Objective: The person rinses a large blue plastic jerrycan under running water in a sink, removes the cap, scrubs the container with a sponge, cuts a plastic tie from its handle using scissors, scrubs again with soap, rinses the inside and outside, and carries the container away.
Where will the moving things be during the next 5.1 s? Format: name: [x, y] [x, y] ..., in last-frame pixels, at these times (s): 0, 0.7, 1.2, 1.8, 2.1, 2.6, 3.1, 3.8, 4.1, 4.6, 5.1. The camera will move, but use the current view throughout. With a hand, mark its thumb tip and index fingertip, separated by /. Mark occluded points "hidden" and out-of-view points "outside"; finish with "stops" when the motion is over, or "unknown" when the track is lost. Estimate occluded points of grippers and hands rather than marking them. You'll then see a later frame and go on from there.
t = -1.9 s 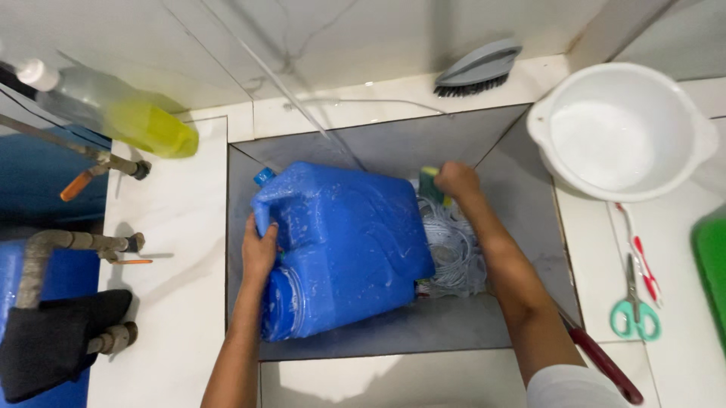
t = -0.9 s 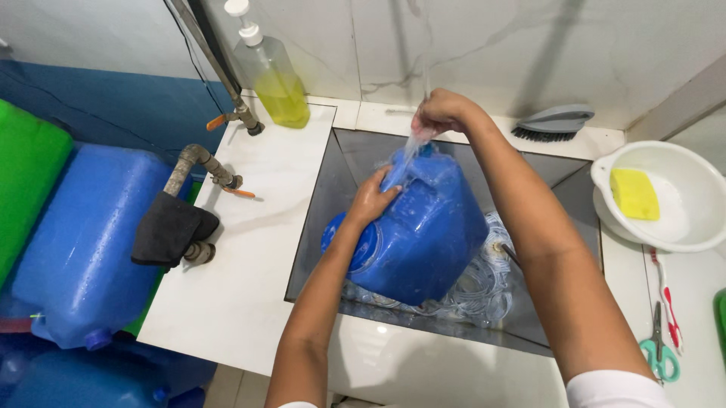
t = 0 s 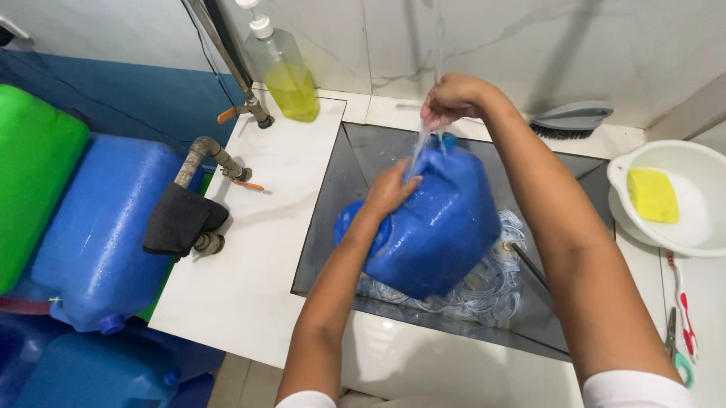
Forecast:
large blue plastic jerrycan: [429, 221] [430, 221] [428, 220] [439, 211] [451, 222] [463, 230] [466, 232] [432, 235] [448, 232] [437, 229] [433, 239]
wide blue screw cap: [358, 227] [410, 153] [416, 156] [478, 157] [500, 150] [527, 191] [526, 191] [447, 244] [486, 183] [485, 159] [412, 106]
left hand: [421, 177]/[413, 158] [412, 208]/[400, 189] [396, 194]/[381, 184] [441, 167]/[432, 144] [459, 185]/[447, 169] [461, 193]/[459, 187] [467, 195]/[466, 189] [407, 203]/[420, 194] [433, 205]/[431, 190] [419, 203]/[421, 196] [421, 221]/[418, 212]
right hand: [434, 107]/[427, 115] [434, 109]/[427, 115] [430, 107]/[421, 115] [413, 114]/[409, 124] [447, 130]/[478, 105] [484, 191]/[483, 192] [476, 189]/[494, 165] [473, 278]/[417, 259] [439, 186]/[450, 147] [479, 158]/[457, 134] [428, 86]/[429, 94]

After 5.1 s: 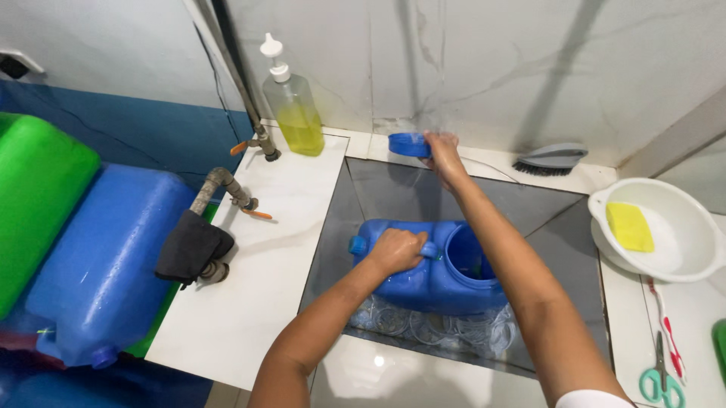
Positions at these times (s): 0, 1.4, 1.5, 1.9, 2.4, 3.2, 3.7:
large blue plastic jerrycan: [431, 270] [426, 253] [423, 255] [426, 255] [430, 261] [431, 264] [431, 248]
wide blue screw cap: [411, 145] [313, 200] stops
long bottle brush with maroon handle: [572, 350] [572, 350] [572, 350] [572, 350] [572, 350] [572, 350] [561, 328]
left hand: [420, 253]/[417, 243] [412, 216]/[397, 211] [411, 216]/[396, 215] [406, 219]/[396, 218] [426, 227]/[411, 222] [418, 247]/[412, 240] [384, 224]/[374, 224]
right hand: [424, 128]/[425, 135] [347, 189]/[338, 184] [403, 142]/[398, 146] [434, 146]/[429, 153] [396, 163]/[400, 175] [464, 270]/[478, 269] [526, 271]/[527, 252]

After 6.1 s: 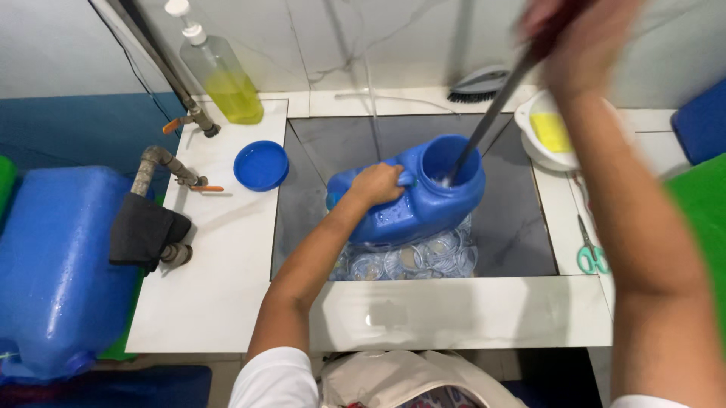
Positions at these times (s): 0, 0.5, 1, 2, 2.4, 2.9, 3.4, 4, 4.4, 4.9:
large blue plastic jerrycan: [408, 198] [387, 200] [372, 201] [386, 201] [388, 193] [399, 193] [424, 194] [383, 197] [383, 198] [392, 184]
long bottle brush with maroon handle: [499, 100] [431, 189] [443, 168] [457, 171] [453, 159] [482, 145] [625, 129] [528, 180] [463, 221] [463, 221]
left hand: [401, 188]/[397, 177] [370, 193]/[366, 186] [352, 193]/[353, 183] [362, 194]/[359, 186] [372, 180]/[367, 175] [391, 178]/[384, 176] [428, 171]/[426, 167] [375, 165]/[357, 162] [371, 167]/[355, 164] [390, 144]/[373, 130]
right hand: outside [451, 164]/[452, 180] [455, 168]/[458, 180] [492, 173]/[493, 190] [463, 148]/[458, 169] [509, 110]/[500, 129] outside/[717, 113] [591, 167]/[579, 167] [434, 128]/[433, 135] [360, 81]/[356, 86]

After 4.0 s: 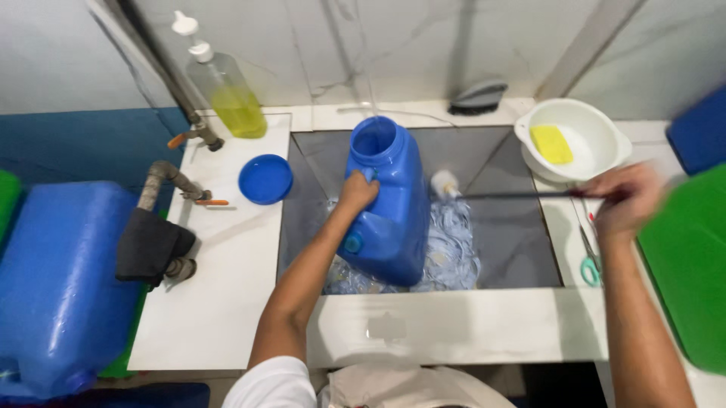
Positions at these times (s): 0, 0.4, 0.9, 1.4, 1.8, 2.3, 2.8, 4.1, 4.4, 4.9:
large blue plastic jerrycan: [386, 210] [385, 210] [393, 195] [393, 208] [345, 97] [312, 103] [322, 123] [497, 138] [493, 145] [488, 148]
long bottle brush with maroon handle: [533, 194] [468, 234] stops
orange valve lever: [214, 203] [214, 203] [214, 203] [214, 203] [214, 203] [214, 203] [214, 203] [191, 186] [176, 185] [182, 185]
left hand: [377, 178]/[359, 175] [374, 179]/[357, 177] [393, 157]/[375, 143] [351, 188]/[356, 185] [299, 207]/[326, 202] [236, 227]/[268, 214] [229, 229]/[260, 220] [176, 164]/[175, 166] [194, 177]/[160, 172] [198, 177]/[157, 170]
right hand: [594, 180]/[582, 180] [436, 141]/[435, 148] [363, 95]/[359, 101] [370, 174]/[368, 143] outside outside outside [431, 191]/[423, 187] [430, 194]/[423, 189] [429, 197]/[424, 190]

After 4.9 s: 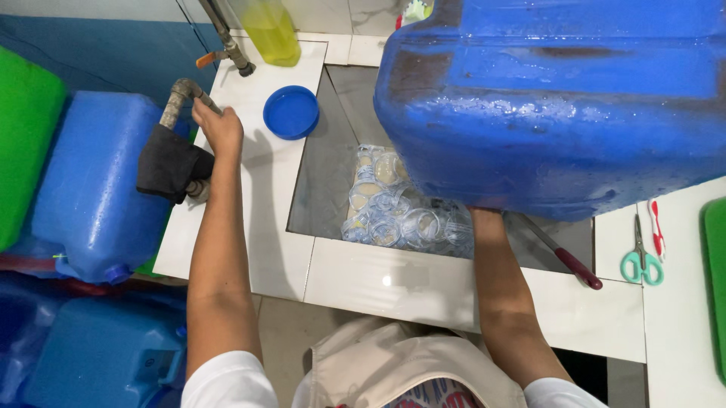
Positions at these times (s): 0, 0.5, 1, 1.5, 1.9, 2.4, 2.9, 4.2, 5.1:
large blue plastic jerrycan: [550, 104] [553, 105] [511, 56] [521, 75] [464, 166] [477, 210] [473, 220] stops
wide blue screw cap: [292, 112] [292, 112] [292, 112] [292, 112] [292, 112] [329, 96] [414, 86] [405, 79] [411, 104]
orange valve lever: [211, 108] [231, 129] [237, 131] stops
left hand: [228, 101]/[190, 88] [265, 143]/[238, 118] [306, 67]/[318, 51] [321, 107]/[299, 80] [305, 137]/[296, 123] [338, 112]/[333, 106] [401, 57]/[410, 61] [398, 119]/[405, 113] [293, 52]/[269, 40]
right hand: [469, 154]/[464, 147] [465, 151]/[462, 142] [465, 101]/[460, 86] [548, 114]/[549, 98] [529, 144]/[534, 133] [515, 218]/[517, 186] [398, 28]/[388, 35] [575, 29]/[574, 32] [426, 93]/[430, 80]

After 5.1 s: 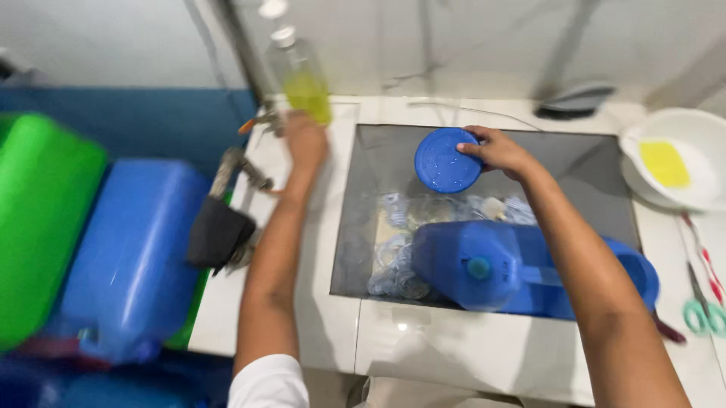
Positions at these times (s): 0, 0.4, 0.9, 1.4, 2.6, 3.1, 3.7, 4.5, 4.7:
large blue plastic jerrycan: [522, 270] [522, 270] [539, 277] [523, 267] outside outside outside outside outside
wide blue screw cap: [448, 160] [580, 205] [618, 284] [617, 281] outside outside outside outside outside
orange valve lever: [247, 126] [256, 133] [264, 144] [264, 144] hidden hidden hidden hidden hidden
left hand: [327, 114]/[304, 104] [284, 132]/[248, 117] [514, 246]/[508, 224] [521, 272]/[520, 263] outside outside outside outside outside
right hand: [459, 148]/[460, 135] [606, 202]/[610, 186] [629, 268]/[633, 243] [579, 254]/[602, 235] [230, 296]/[225, 303] outside outside outside outside

